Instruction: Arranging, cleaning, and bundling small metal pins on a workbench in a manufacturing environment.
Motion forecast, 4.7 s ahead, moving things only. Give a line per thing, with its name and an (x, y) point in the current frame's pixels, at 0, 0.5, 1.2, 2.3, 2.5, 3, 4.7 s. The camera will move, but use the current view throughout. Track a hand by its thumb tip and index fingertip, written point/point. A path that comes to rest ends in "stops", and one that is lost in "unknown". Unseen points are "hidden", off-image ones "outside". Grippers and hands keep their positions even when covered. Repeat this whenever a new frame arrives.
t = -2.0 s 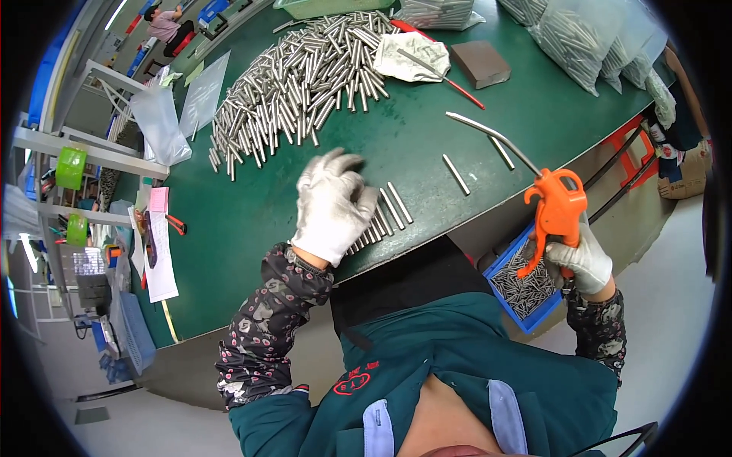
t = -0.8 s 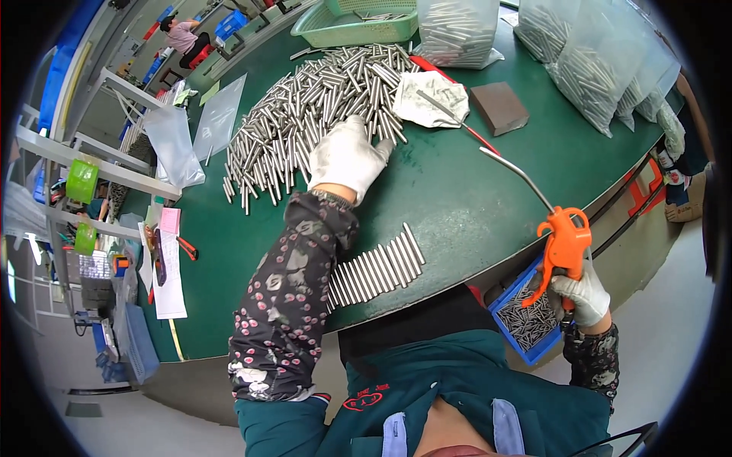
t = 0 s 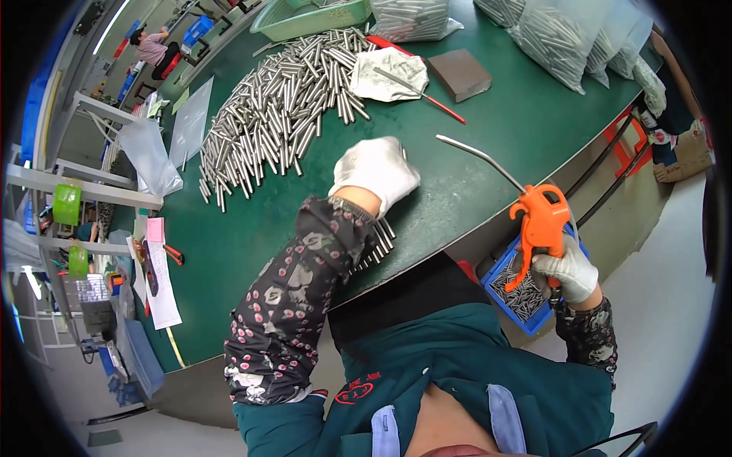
orange air blow gun: (542, 221) (535, 224) (529, 239) (539, 267) (540, 266) (522, 273) (504, 53)
stained white cloth: (389, 74) (389, 74) (389, 74) (389, 74) (389, 74) (389, 74) (393, 4)
batch of metal pins: (375, 242) (375, 242) (377, 247) (374, 251) (374, 252) (369, 249) (289, 281)
small handful of metal pins: (403, 155) (411, 196) hidden hidden hidden hidden hidden
left hand: (406, 170)/(393, 165) (388, 201)/(422, 177) (386, 268)/(410, 196) (393, 281)/(408, 196) (394, 282)/(409, 198) (393, 274)/(409, 191) unknown
right hand: (535, 265)/(524, 252) (529, 267)/(520, 256) (523, 278)/(518, 264) (536, 301)/(534, 280) (535, 302)/(533, 280) (525, 303)/(522, 278) outside

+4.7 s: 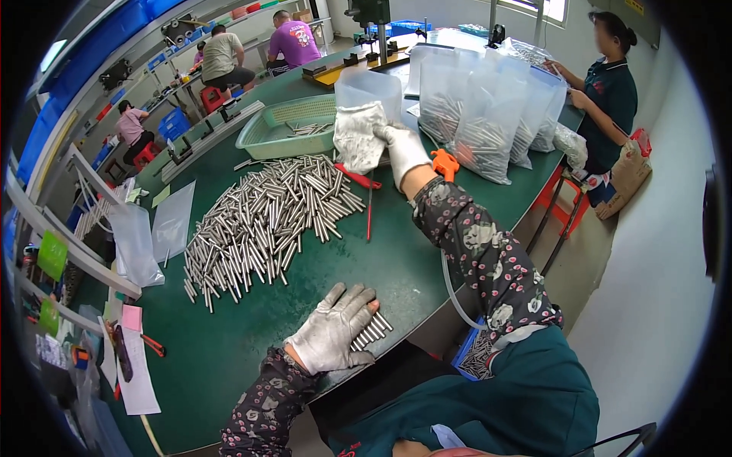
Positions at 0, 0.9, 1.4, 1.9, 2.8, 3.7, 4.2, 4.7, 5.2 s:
stained white cloth: (359, 136) (335, 326) (315, 343) (281, 323) (280, 378) (293, 338) (343, 232) (381, 246) (381, 246)
batch of metal pins: (366, 332) (366, 332) (366, 332) (366, 332) (318, 363) (323, 351) (323, 351) (323, 351) (354, 331)
right hand: (373, 129)/(368, 129) (352, 335)/(343, 325) (333, 349)/(321, 335) (294, 335)/(292, 325) (286, 380)/(266, 368) (293, 346)/(284, 340) (337, 244)/(331, 225) (399, 333)/(381, 290) (374, 342)/(361, 304)

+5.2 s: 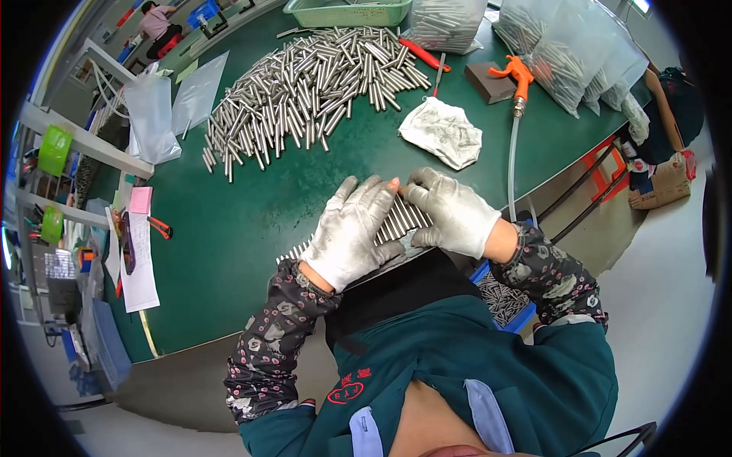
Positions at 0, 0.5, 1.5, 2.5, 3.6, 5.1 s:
batch of metal pins: (391, 223) (338, 242) (353, 244) (352, 241) (366, 293) (343, 324)
left hand: (396, 248)/(396, 178) (283, 274)/(259, 246) (356, 264)/(330, 222) (336, 266)/(324, 241) (319, 283)/(367, 254) (346, 338)/(353, 294)
right hand: (414, 239)/(408, 192) (380, 246)/(371, 187) (354, 255)/(343, 214) (356, 281)/(326, 229) (377, 325)/(346, 291) (344, 247)/(326, 225)

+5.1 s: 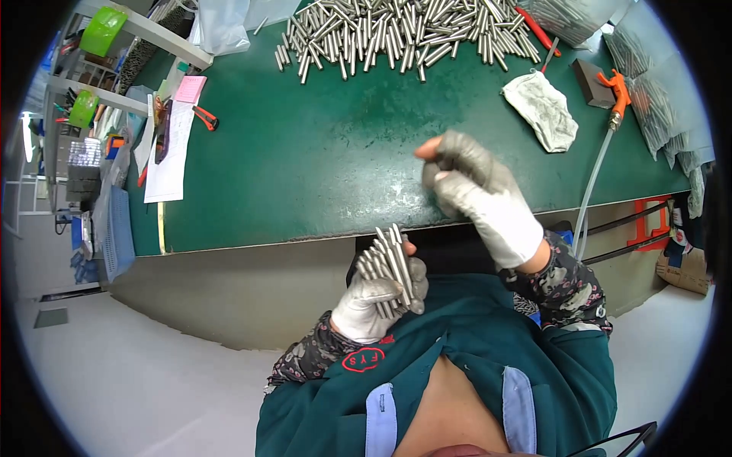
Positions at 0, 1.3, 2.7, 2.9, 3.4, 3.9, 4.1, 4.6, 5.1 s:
batch of metal pins: (388, 270) (404, 122) (411, 118) (413, 122) (409, 119) (407, 118) (407, 121) (398, 125) (404, 117)
left hand: (396, 287)/(413, 242) (413, 112)/(403, 75) (429, 136)/(405, 62) (430, 140)/(410, 64) (431, 144)/(409, 65) (431, 142)/(409, 65) (432, 142)/(410, 66) (424, 132)/(402, 68) (427, 145)/(402, 62)
right hand: (443, 188)/(418, 158) (419, 141)/(413, 111) (436, 130)/(430, 117) (435, 134)/(430, 122) (432, 133)/(427, 121) (433, 117)/(431, 107) (425, 118)/(418, 108) (421, 117)/(424, 111) (423, 121)/(418, 104)

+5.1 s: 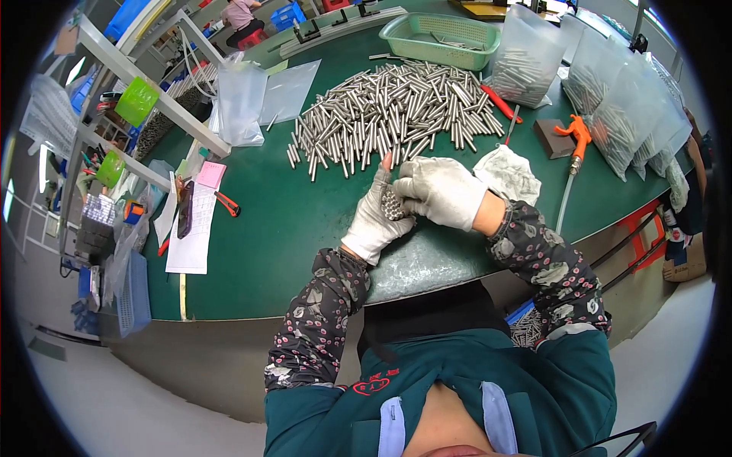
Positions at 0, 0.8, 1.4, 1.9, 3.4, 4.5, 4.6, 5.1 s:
left hand: (414, 224)/(388, 156) (412, 226)/(387, 159) (413, 224)/(387, 156) (413, 223)/(388, 155) (412, 226)/(373, 153) (413, 223)/(373, 154) (420, 217)/(381, 155) (417, 204)/(384, 157)
right hand: (408, 206)/(402, 192) (442, 151)/(435, 157) (419, 191)/(418, 187) (412, 201)/(411, 196) (441, 131)/(440, 136) (402, 193)/(394, 175) (404, 196)/(398, 181) (402, 193)/(396, 188)

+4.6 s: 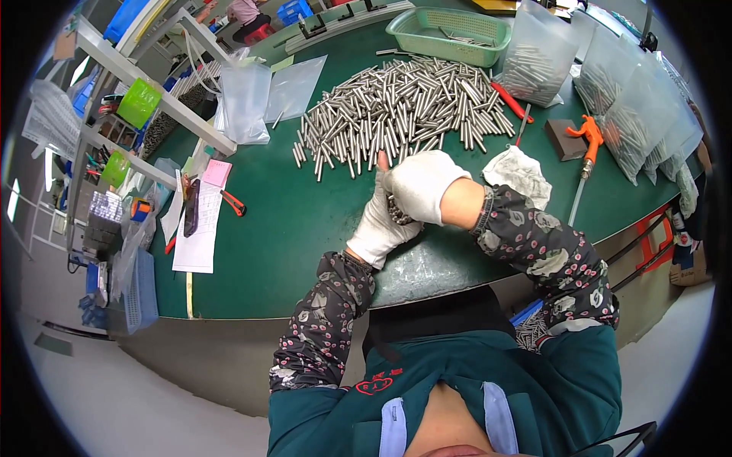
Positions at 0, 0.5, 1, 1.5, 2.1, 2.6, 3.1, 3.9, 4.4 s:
single metal pin: hidden hidden hidden hidden (421, 136) (448, 173) (408, 189) hidden hidden
single metal pin: hidden hidden hidden hidden hidden hidden hidden (405, 191) (426, 165)
left hand: (426, 219)/(386, 157) (423, 206)/(390, 156) (423, 218)/(380, 153) (423, 216)/(381, 154) (420, 225)/(381, 154) (418, 228)/(381, 154) (417, 226)/(379, 154) (422, 221)/(378, 152) (416, 231)/(381, 155)
right hand: (409, 198)/(404, 183) (407, 195)/(401, 190) (405, 187)/(408, 184) (410, 193)/(411, 189) (424, 142)/(423, 144) (436, 144)/(429, 152) (406, 196)/(405, 186) (417, 189)/(411, 174) (436, 142)/(439, 149)

